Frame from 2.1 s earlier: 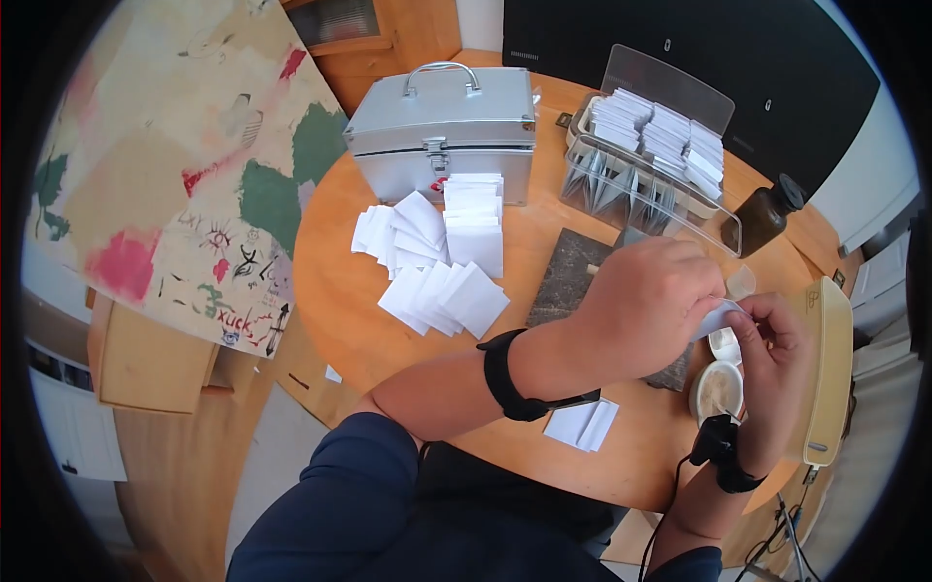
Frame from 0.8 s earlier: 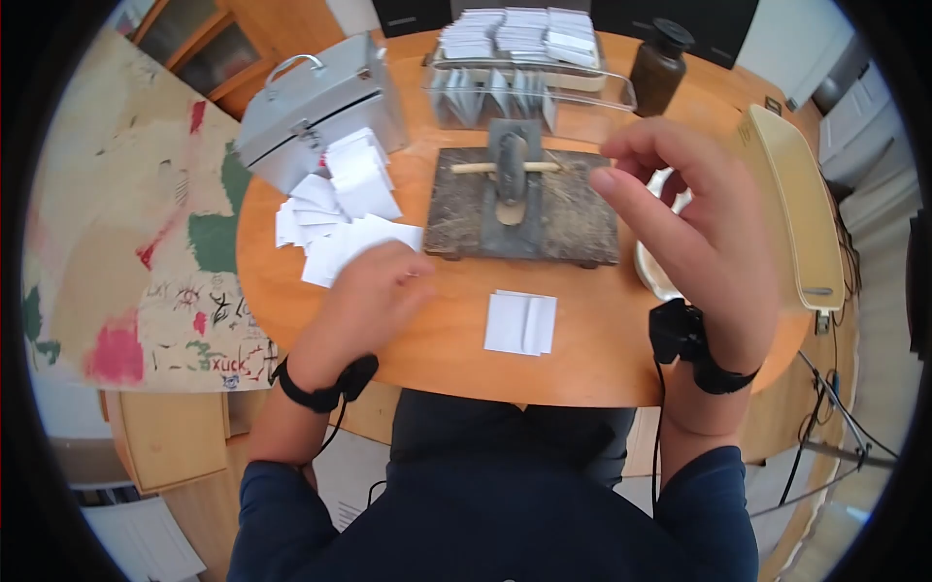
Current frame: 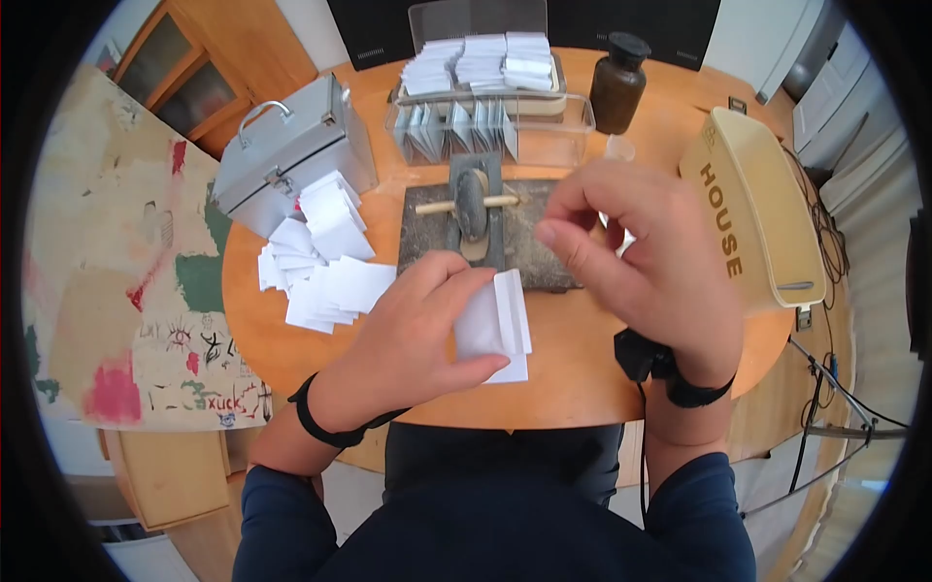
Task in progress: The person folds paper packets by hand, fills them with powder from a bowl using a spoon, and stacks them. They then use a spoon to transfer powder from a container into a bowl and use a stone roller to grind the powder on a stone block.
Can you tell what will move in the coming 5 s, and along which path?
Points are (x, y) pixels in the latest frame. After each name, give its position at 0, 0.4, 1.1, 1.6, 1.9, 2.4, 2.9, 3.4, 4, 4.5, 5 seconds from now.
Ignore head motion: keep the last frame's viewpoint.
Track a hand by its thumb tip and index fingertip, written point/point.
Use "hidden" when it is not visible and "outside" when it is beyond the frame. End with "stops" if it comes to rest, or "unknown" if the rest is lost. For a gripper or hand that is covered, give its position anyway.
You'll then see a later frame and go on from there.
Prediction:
white paper packet: (488, 317) (543, 201) (526, 184) (522, 183) (524, 186) (527, 189) (545, 181) (536, 180) (655, 264) (672, 227) (689, 183)
left hand: (487, 358)/(490, 275) (527, 245)/(536, 154) (526, 234)/(512, 142) (528, 238)/(514, 142) (524, 236)/(519, 146) (525, 235)/(522, 152) (527, 234)/(540, 147) (520, 224)/(532, 147) (599, 258)/(630, 229) (642, 263)/(649, 252) (646, 219)/(633, 155)
right hand: (553, 235)/(567, 222) (546, 215)/(577, 176) (550, 182)/(561, 137) (548, 185)/(547, 137) (538, 190)/(541, 142) (555, 196)/(560, 146) (561, 193)/(567, 140) (565, 189)/(569, 138) (843, 172)/(838, 136) (874, 200)/(861, 156) (834, 167)/(829, 149)

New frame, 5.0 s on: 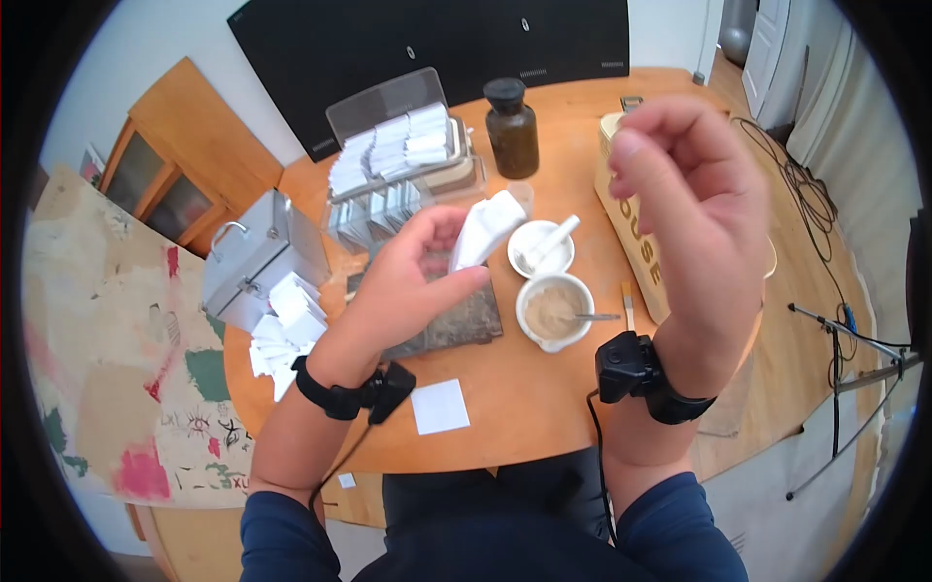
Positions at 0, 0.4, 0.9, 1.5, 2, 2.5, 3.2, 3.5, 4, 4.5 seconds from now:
white paper packet: (485, 233) (388, 248) (387, 263) (350, 323) (280, 359) (313, 374) (298, 359) stops
white paper packet: (440, 406) (440, 406) (440, 406) (440, 406) (440, 406) (440, 406) (442, 413) (389, 324) (411, 247) (406, 268)
left hand: (487, 270)/(477, 212) (368, 246)/(426, 221) (371, 256)/(417, 233) (362, 300)/(360, 287) (271, 338)/(273, 331) (319, 377)/(313, 366) (418, 418)/(419, 399) (360, 359)/(355, 358) (386, 286)/(382, 281) (396, 299)/(356, 236)
right hand: (624, 139)/(621, 120) (447, 231)/(443, 193) (429, 239)/(434, 225) (390, 288)/(394, 283) (380, 280)/(392, 266) (383, 283)/(400, 270) (391, 279)/(401, 264) (390, 264)/(400, 253) (408, 249)/(421, 206) (394, 275)/(385, 220)

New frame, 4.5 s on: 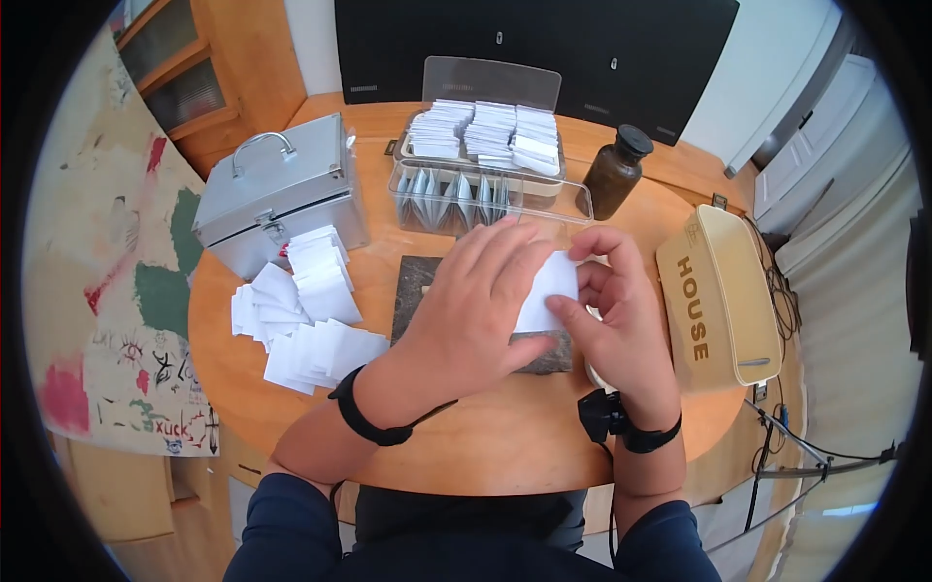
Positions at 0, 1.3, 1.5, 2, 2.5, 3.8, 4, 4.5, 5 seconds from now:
white paper packet: (546, 292) (548, 294) (553, 297) (558, 299) (561, 292) (694, 328) (740, 303) (600, 376) (548, 421)
left hand: (539, 326)/(552, 250) (530, 324)/(547, 249) (535, 328)/(554, 253) (530, 323)/(558, 257) (533, 323)/(554, 245) (647, 343)/(661, 281) (649, 290)/(646, 262) (516, 322)/(556, 302) (507, 388)/(519, 377)
right hand: (553, 302)/(572, 242) (565, 287)/(584, 237) (557, 296)/(571, 247) (558, 303)/(573, 250) (595, 291)/(613, 247) (809, 317)/(817, 299) (734, 322)/(747, 307) (611, 343)/(615, 311) (523, 380)/(522, 361)

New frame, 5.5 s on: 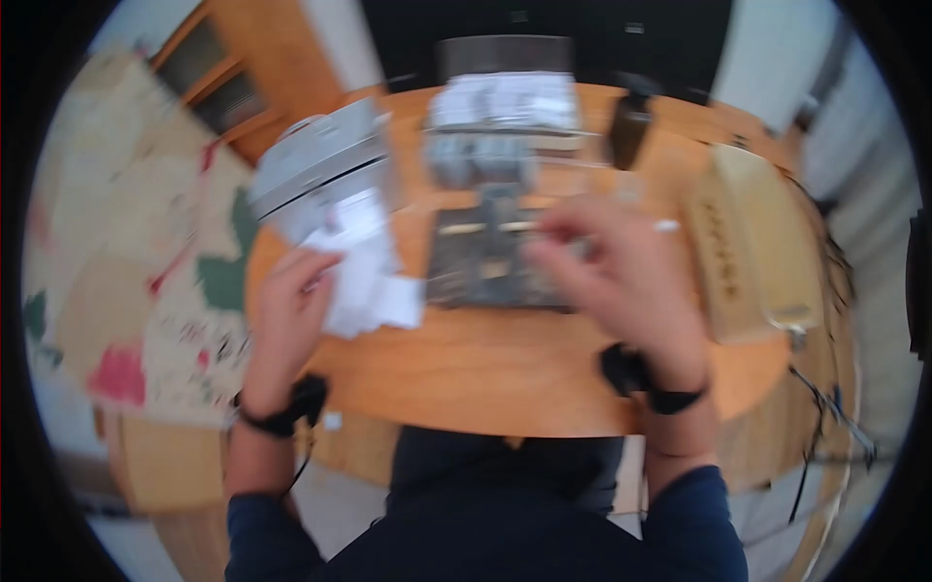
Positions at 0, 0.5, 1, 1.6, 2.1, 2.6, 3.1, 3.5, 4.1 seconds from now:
white paper packet: (354, 291) (392, 299) (415, 314) stops
left hand: (327, 278)/(335, 260) (372, 283)/(369, 264) (436, 221)/(440, 209) (451, 240)/(455, 238) (452, 246)/(454, 243) (461, 215)/(458, 214) (455, 227)/(451, 226) (456, 224)/(454, 221) (453, 240)/(448, 239)
right hand: (540, 252)/(550, 240) (553, 232)/(557, 226) (565, 225)/(567, 219) (537, 247)/(537, 237) (541, 241)/(543, 234) (539, 229)/(545, 227) (539, 231)/(542, 229) (541, 229)/(544, 229) (543, 244)/(546, 240)

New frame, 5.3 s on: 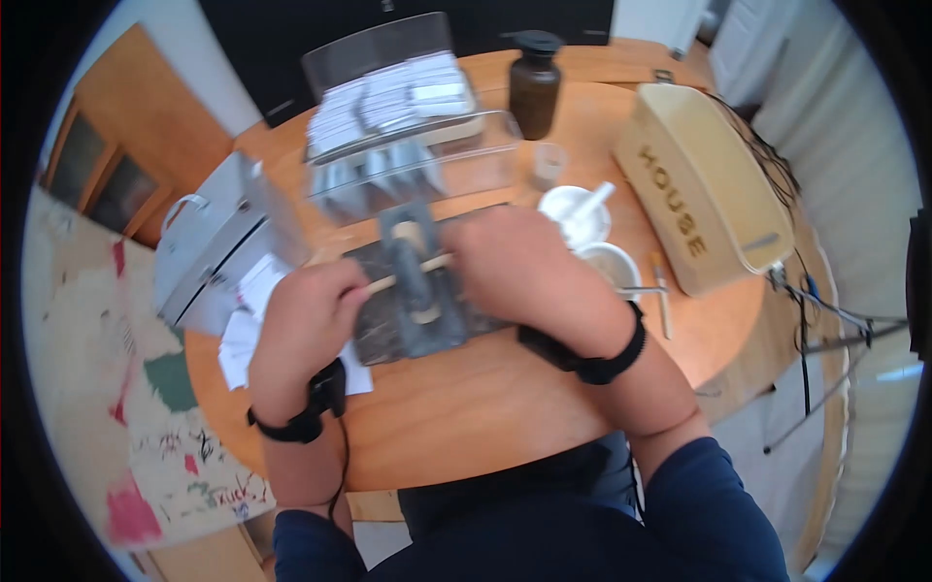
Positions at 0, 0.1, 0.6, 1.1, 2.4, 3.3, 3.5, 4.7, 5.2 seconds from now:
left hand: (363, 294)/(355, 293) (360, 280)/(353, 279) (358, 272)/(350, 266) (360, 275)/(354, 265) (358, 277)/(356, 275) stops
right hand: (470, 264)/(466, 260) (458, 253)/(460, 249) (465, 250)/(456, 230) (462, 258)/(459, 238) (477, 234)/(471, 228) (477, 244)/(470, 237) (475, 246)/(467, 237) (452, 241)/(445, 244) (460, 238)/(458, 243)

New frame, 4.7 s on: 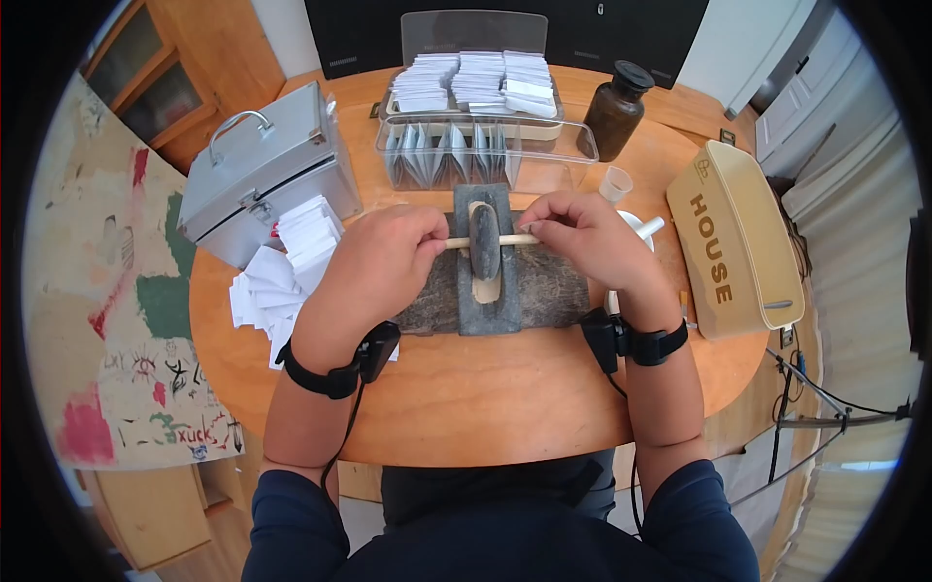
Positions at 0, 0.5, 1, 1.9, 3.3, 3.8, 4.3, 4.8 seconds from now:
stone roller with wooden handle: (485, 242) (485, 243) (485, 242) (488, 251) (488, 259) (489, 262) (491, 232) (484, 216)
left hand: (434, 242)/(431, 237) (438, 243)/(433, 241) (438, 242)/(433, 241) (442, 250)/(440, 247) (441, 259)/(433, 258) (441, 259)/(436, 256) (444, 228)/(441, 224) (439, 218)/(433, 217)
right hand: (534, 232)/(523, 232) (545, 230)/(538, 234) (547, 243)/(542, 236) (550, 262)/(549, 253) (554, 266)/(554, 262) (563, 256)/(560, 255) (551, 237)/(552, 232) (548, 220)/(548, 216)

